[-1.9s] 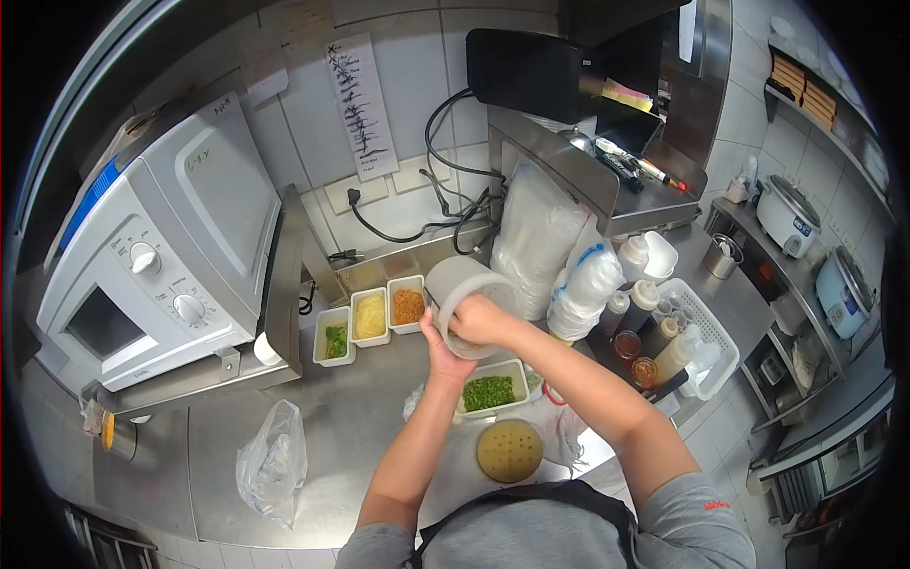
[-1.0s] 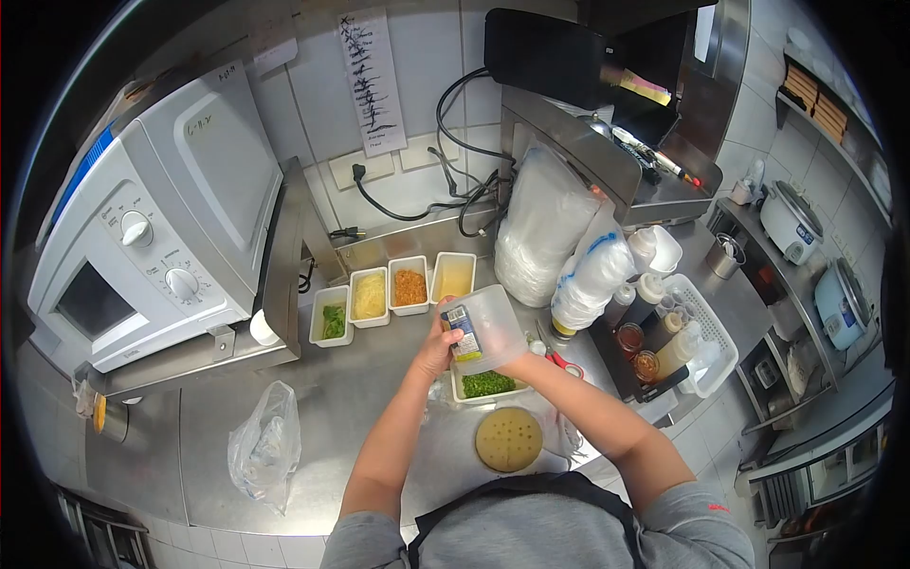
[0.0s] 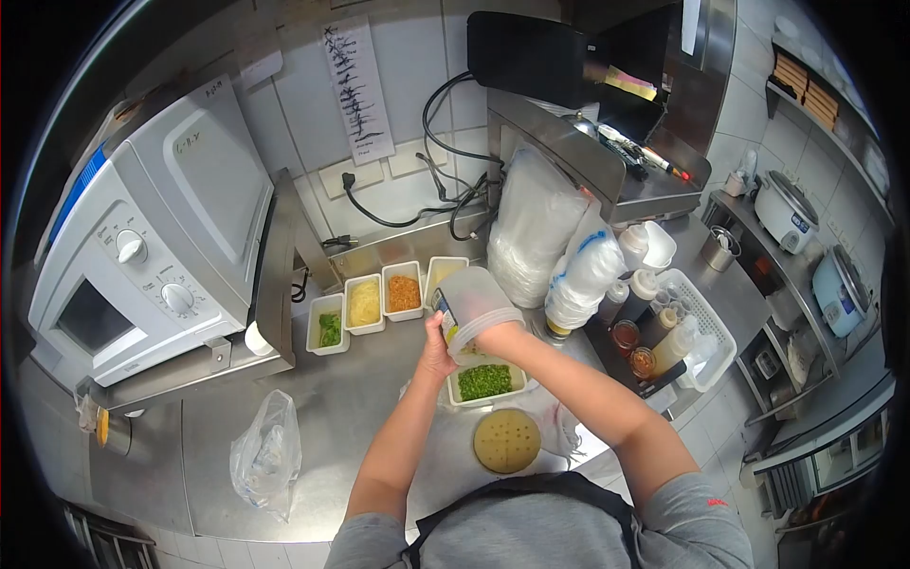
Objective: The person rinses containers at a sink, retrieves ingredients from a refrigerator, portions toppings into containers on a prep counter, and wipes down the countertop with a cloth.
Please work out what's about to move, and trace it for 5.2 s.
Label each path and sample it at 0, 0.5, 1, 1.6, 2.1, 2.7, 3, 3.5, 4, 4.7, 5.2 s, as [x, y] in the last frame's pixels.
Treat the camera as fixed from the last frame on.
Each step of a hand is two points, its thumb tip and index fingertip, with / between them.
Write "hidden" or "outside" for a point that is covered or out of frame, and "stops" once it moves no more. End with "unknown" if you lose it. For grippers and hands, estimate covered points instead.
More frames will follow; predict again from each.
translucent round plastic tub with label: [476, 309] [438, 306] [331, 392] stops
white tray of chopped green onions: [486, 381] [486, 381] [486, 381] [504, 372] [463, 349] stops
red-handled scissors: [555, 369] [555, 369] [552, 352] [570, 356] [592, 366] [592, 385] [580, 381] [567, 381] [572, 373] [565, 381] [565, 381]
small clear bag of green onions: [532, 349] [532, 349] [532, 349] [532, 349] [532, 364] [549, 368] [548, 367] [543, 368] [537, 371] [537, 368] [465, 330]
left hand: [435, 309]/[467, 304] [397, 310]/[435, 296] [328, 407]/[353, 389] [502, 394]/[490, 340] [535, 366]/[529, 341] [548, 361]/[532, 354] [550, 363]/[536, 355] [545, 365]/[535, 356] [514, 371]/[509, 363] [510, 379]/[516, 365] [438, 359]/[449, 346]
right hand: [463, 324]/[456, 310] [489, 371]/[482, 370] [541, 381]/[540, 373] [560, 377]/[569, 364] [579, 391]/[586, 381] [579, 413]/[586, 376] [570, 403]/[575, 374] [561, 395]/[565, 372] [571, 390]/[585, 356] [543, 378]/[544, 367] [473, 329]/[463, 317]

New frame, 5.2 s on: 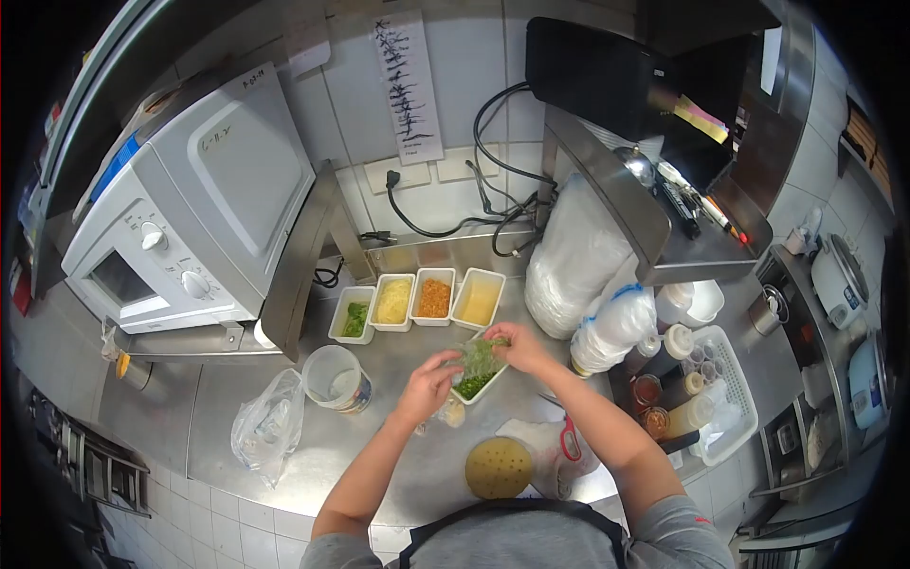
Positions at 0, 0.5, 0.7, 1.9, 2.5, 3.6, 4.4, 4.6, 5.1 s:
white tray of chopped green onions: [476, 377] [476, 377] [476, 377] [476, 377] [476, 377] [512, 319] [509, 289] stops
small clear bag of green onions: [481, 354] [470, 350] [470, 350] [346, 439] hidden hidden hidden hidden hidden
large clear plastic bag: [269, 425] [269, 425] [269, 425] [294, 450] [344, 527] [333, 452] stops
small knotted bag of pale yellow topping: [451, 411] [451, 411] [451, 411] [451, 411] [451, 411] [451, 411] [452, 402] [494, 391] [506, 406]
small knotted bag of brown topping: [414, 408] [414, 408] [414, 408] [414, 408] [414, 408] [414, 408] [417, 430] [419, 441] [425, 468]
left hand: [448, 377]/[461, 367] [449, 359]/[446, 346] [455, 362]/[453, 350] [301, 464]/[301, 469] [264, 509]/[267, 505] [462, 328]/[468, 319] [421, 436]/[421, 415] [436, 463]/[436, 440] [499, 416]/[495, 394]
right hand: [492, 352]/[485, 337] [493, 350]/[484, 335] [488, 346]/[481, 325] [360, 435]/[353, 428] [400, 547]/[373, 527] [534, 348]/[530, 344] [462, 414]/[461, 392] [506, 406]/[508, 383] [550, 471]/[548, 460]

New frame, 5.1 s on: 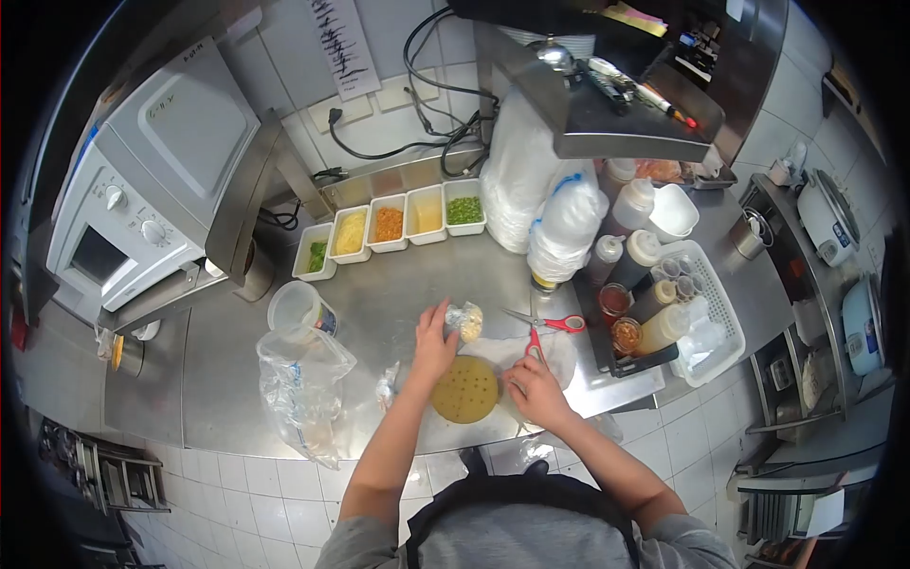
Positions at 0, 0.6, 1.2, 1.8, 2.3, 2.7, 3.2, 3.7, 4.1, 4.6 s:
red-handled scissors: [540, 327] [540, 327] [540, 327] [537, 330] [540, 330] [549, 327] [564, 337] [564, 345] [569, 345] hidden
small knotted bag of pale yellow topping: [464, 321] [525, 374] [574, 397] [484, 338] [471, 330] [487, 327] [538, 317] [538, 317] [538, 317] hidden
small knotted bag of brown topping: [387, 385] [387, 385] [387, 385] [387, 385] [387, 385] [387, 385] [387, 385] [379, 382] [455, 362] [623, 484]
left hand: [458, 332]/[451, 309] [516, 379]/[515, 367] [564, 385]/[573, 373] [467, 322]/[465, 316] [454, 313]/[452, 303] [482, 310]/[484, 300] [406, 369]/[407, 341] [382, 375]/[386, 346] [464, 363]/[470, 324] [596, 482]/[617, 459]
right hand: [512, 387]/[509, 375] [535, 386]/[543, 358] [586, 419]/[583, 394] [542, 370]/[559, 326] [542, 348]/[553, 339] [542, 345]/[563, 322] [557, 362]/[574, 338] [559, 368]/[570, 355] [550, 402]/[565, 382] [626, 505]/[646, 486]

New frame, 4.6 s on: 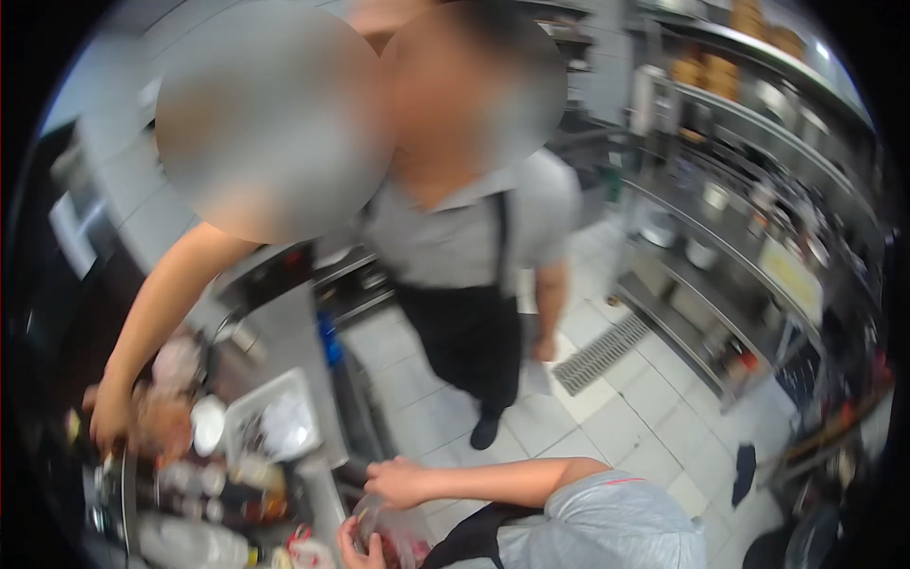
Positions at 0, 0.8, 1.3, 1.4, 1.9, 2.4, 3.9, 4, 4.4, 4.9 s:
left hand: [375, 535]/[352, 521] [524, 420]/[519, 418] [565, 297]/[563, 296] [567, 286]/[564, 285] [530, 326]/[523, 329] [484, 287]/[478, 293] [290, 299]/[279, 302] [290, 301]/[281, 306] [292, 302]/[286, 311] [301, 303]/[291, 311]
right hand: [390, 507]/[373, 490] [600, 332]/[588, 323] [676, 356]/[679, 359] [674, 344]/[677, 347] [557, 193]/[555, 190] [563, 240]/[565, 240] [341, 305]/[343, 307] [328, 318]/[328, 318] [294, 320]/[299, 318] [285, 311]/[289, 313]

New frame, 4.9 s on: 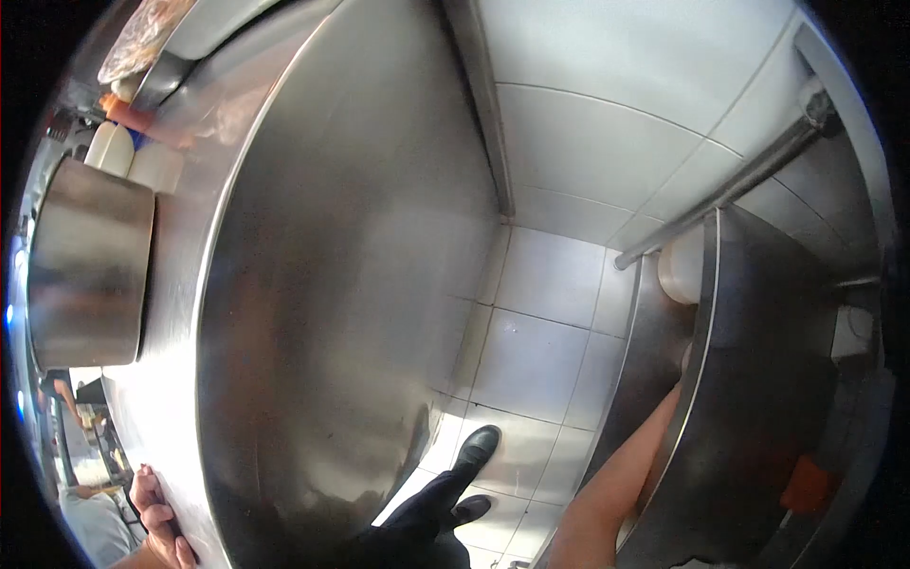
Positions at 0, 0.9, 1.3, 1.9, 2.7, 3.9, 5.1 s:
plastic tub of fried garlic: hidden [654, 379] [459, 547] [183, 538] [59, 396] [50, 282] [58, 286]
round blue lid: hidden [655, 365] [445, 543] [175, 535] [53, 388] [40, 282] [42, 248]
left hand: [185, 542]/[161, 506] [184, 537]/[169, 507] [155, 541]/[129, 522] [136, 547]/[125, 536] [92, 475]/[84, 469] [39, 291]/[40, 282] [40, 243]/[44, 245]
right hand: [714, 356]/[708, 359] [654, 398]/[643, 399] [458, 567]/[465, 549] [175, 551]/[179, 539] [45, 385]/[52, 379] [45, 242]/[49, 258] [51, 258]/[54, 265]

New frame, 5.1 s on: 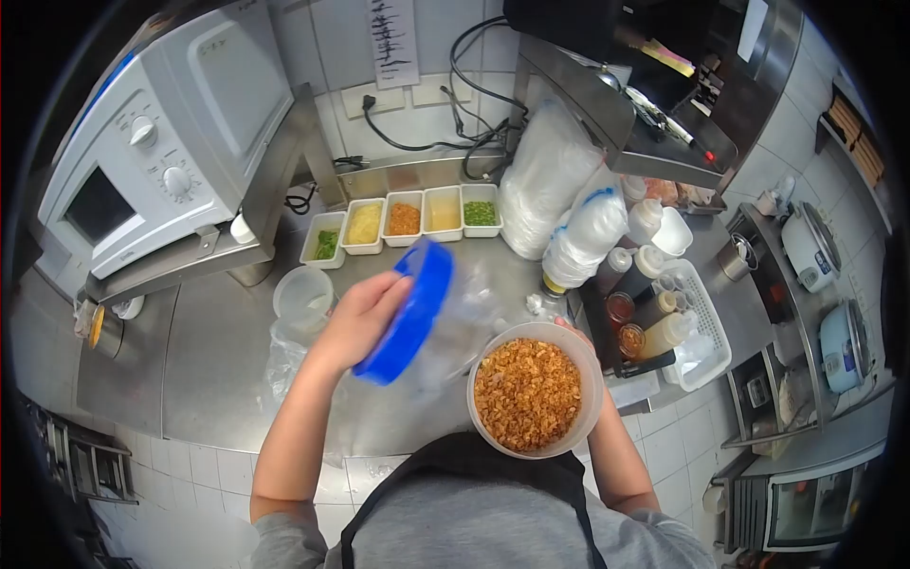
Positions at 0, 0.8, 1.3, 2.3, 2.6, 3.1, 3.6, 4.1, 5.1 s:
round blue lid: [407, 312] [353, 278] [381, 349] stops
empty yellow-stained white tray: [442, 212] [442, 212] [442, 212] [442, 212] [442, 212] [442, 212] [441, 226] [442, 225] [457, 294]
left hand: [412, 286]/[417, 303] [351, 263]/[368, 251] [401, 334]/[389, 322] [566, 355]/[595, 296] [624, 437]/[667, 400] [455, 243]/[449, 209] [464, 263]/[450, 242] [456, 237]/[450, 233] [421, 335]/[407, 320]
right hand: [558, 317]/[541, 337] [468, 339]/[471, 331] [566, 308]/[569, 299] [560, 307]/[544, 289] [559, 312]/[572, 270] [541, 401]/[529, 341] [530, 389]/[513, 353] [531, 394]/[518, 364] [574, 317]/[541, 290]

